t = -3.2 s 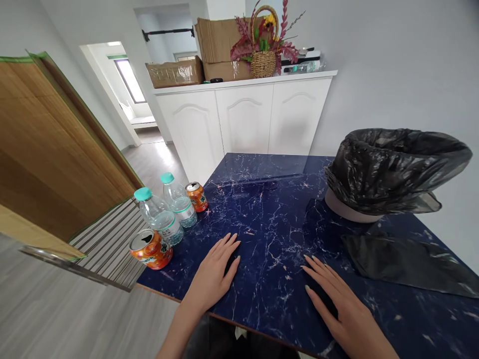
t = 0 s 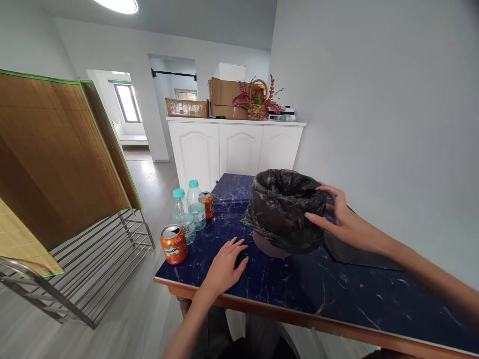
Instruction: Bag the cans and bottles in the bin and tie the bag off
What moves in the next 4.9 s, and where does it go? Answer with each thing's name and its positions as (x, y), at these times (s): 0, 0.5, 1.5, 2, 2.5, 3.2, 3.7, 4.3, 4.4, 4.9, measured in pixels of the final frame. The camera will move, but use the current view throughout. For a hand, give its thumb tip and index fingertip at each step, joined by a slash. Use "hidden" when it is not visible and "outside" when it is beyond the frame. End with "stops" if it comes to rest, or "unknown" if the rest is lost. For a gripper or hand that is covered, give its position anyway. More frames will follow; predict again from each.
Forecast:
black translucent bin liner: (286, 207) (297, 200) stops
orange soda can: (174, 244) (174, 244) (191, 251) (253, 155) hidden hidden hidden hidden hidden hidden
clear plastic bottle with teal cap: (183, 217) (183, 217) (183, 217) (183, 217) (183, 217) (219, 163) (280, 181) hidden hidden hidden
clear plastic bottle with teal cap: (196, 206) (196, 206) (196, 206) (196, 206) (196, 206) (196, 206) (196, 206) (196, 206) (194, 207) (200, 150)
left hand: (247, 260)/(249, 247) (243, 269)/(250, 260) (208, 247)/(189, 229) (279, 156)/(252, 121) (207, 176)/(194, 159) (221, 149)/(200, 124) (282, 168)/(277, 158) (204, 177)/(198, 173) (205, 183)/(197, 176) (203, 131)/(191, 125)
right hand: (311, 214)/(317, 189) (323, 264)/(316, 267) (327, 262)/(317, 266) (323, 262)/(314, 265) stops

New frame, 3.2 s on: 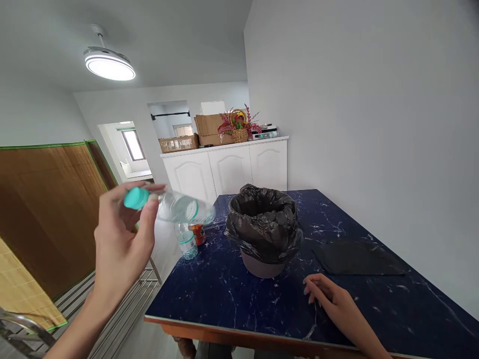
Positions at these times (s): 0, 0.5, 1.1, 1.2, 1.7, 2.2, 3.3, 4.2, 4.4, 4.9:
black translucent bin liner: (263, 222) (263, 222) (263, 222) (263, 222) (263, 222) (263, 222) (261, 214) stops
clear plastic bottle with teal cap: (174, 207) (247, 206) hidden hidden hidden hidden hidden (254, 214) stops
clear plastic bottle with teal cap: (186, 240) (186, 240) (186, 240) (185, 238) (174, 191) (263, 196) (274, 210) stops
left hand: (161, 203)/(145, 187) (240, 197)/(239, 187) (188, 210)/(184, 206) (191, 215)/(184, 209) (168, 179)/(161, 175) (274, 187)/(271, 181) (245, 182)/(239, 185) (250, 201)/(245, 191) (246, 182)/(240, 184) (209, 211)/(207, 207)

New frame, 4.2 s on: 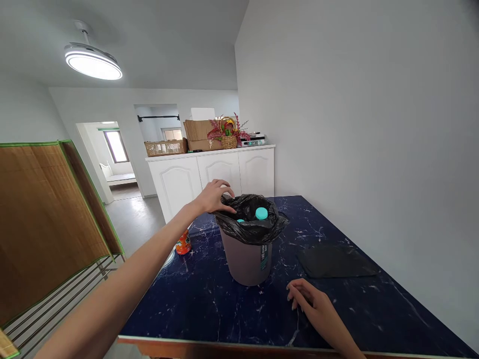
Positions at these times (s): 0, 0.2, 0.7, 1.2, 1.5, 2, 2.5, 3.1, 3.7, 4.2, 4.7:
black translucent bin liner: (250, 221) (249, 220) (250, 222) (250, 222) (250, 222) (250, 222) (250, 222) (250, 222) (250, 222) (253, 221) (249, 204)
orange soda can: (183, 242) (183, 242) (183, 242) (187, 186) (230, 194) (245, 213) stops
left hand: (238, 208)/(233, 199) (234, 190)/(229, 192) (196, 219)/(194, 214) (186, 187)/(176, 175) (230, 196)/(224, 171) (222, 187)/(221, 185) (190, 203)/(185, 215) (184, 212)/(180, 223) (198, 206)/(199, 215) (218, 202)/(215, 204) (209, 181)/(202, 176)
right hand: (290, 286)/(287, 294) (290, 285)/(287, 293) (290, 287)/(287, 294) (290, 287)/(286, 293) (291, 287)/(286, 293) (290, 287)/(287, 295) (290, 289)/(286, 294) (287, 290)/(286, 296) (285, 217)/(285, 224) (280, 205)/(281, 199) (284, 173)/(286, 162)

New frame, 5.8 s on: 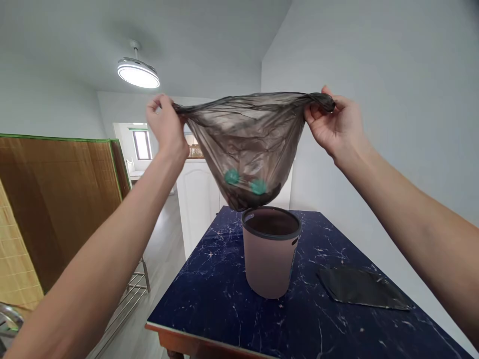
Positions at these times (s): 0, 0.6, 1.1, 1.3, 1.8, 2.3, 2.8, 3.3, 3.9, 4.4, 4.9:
black translucent bin liner: (249, 150) (176, 231) (196, 282) (201, 301) (213, 307) (206, 311) (203, 313) (220, 315) (223, 322) (222, 323) (226, 326)
clear plastic bottle with teal cap: (234, 183) (122, 278) hidden hidden hidden hidden hidden hidden hidden hidden hidden
clear plastic bottle with teal cap: (259, 190) (149, 292) hidden hidden hidden hidden hidden hidden hidden hidden hidden
left hand: (167, 101)/(163, 97) (115, 173)/(109, 176) (122, 231)/(112, 226) (118, 234)/(107, 232) (142, 282)/(144, 251) (151, 269)/(153, 248) (143, 248)/(158, 241) (178, 241)/(173, 259) (208, 273)/(208, 277) (216, 292)/(218, 277) (222, 319)/(223, 275)
right hand: (320, 97)/(331, 86) (257, 167)/(255, 161) (282, 238)/(281, 224) (292, 263)/(296, 269) (314, 254)/(303, 259) (307, 251)/(305, 274) (305, 249)/(304, 272) (281, 264)/(276, 271) (258, 291)/(253, 299) (255, 297)/(251, 303) (252, 307)/(252, 317)

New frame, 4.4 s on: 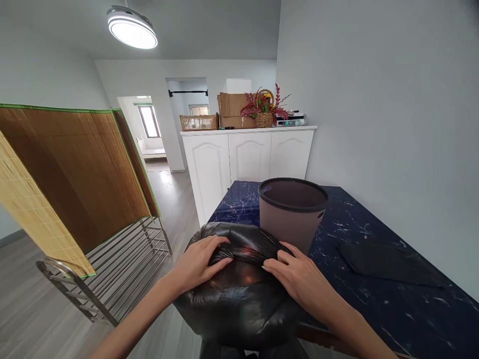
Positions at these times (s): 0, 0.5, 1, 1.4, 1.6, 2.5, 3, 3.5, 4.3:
black translucent bin liner: (237, 285) (240, 287) (240, 289) (239, 283) (244, 282) (238, 279) (235, 285) (249, 277) (242, 274)
left hand: (230, 259)/(231, 245) (236, 282)/(235, 244) (237, 271)/(235, 247) (252, 241)/(244, 227) (267, 243)/(248, 235) (242, 203)/(238, 222) (260, 241)/(255, 215) (240, 246)/(240, 243) (236, 206)/(250, 230)
right hand: (271, 265)/(266, 270) (267, 273)/(266, 282) (269, 265)/(265, 274) (259, 217)/(257, 232) (246, 207)/(246, 221) (244, 227)/(243, 216) (233, 219)/(224, 234) (240, 204)/(244, 238) (250, 218)/(243, 217)

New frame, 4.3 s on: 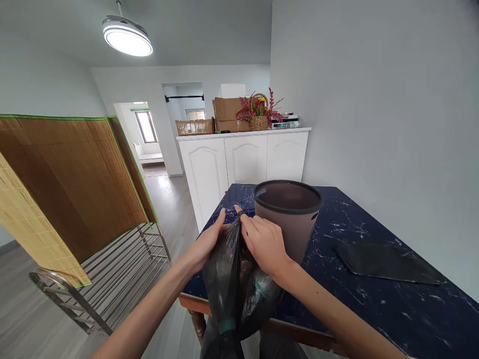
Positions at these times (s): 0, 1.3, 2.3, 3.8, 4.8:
black translucent bin liner: (238, 279) (241, 283) (238, 283) (345, 207) (345, 217)
left hand: (231, 210)/(245, 234) (220, 224)/(219, 218) (225, 217)/(222, 213) (216, 241)/(214, 249) (215, 242)/(214, 249)
right hand: (245, 222)/(239, 221) (294, 265)/(280, 260) (242, 253)/(246, 239) (362, 188)/(362, 195) (345, 269)/(346, 256)

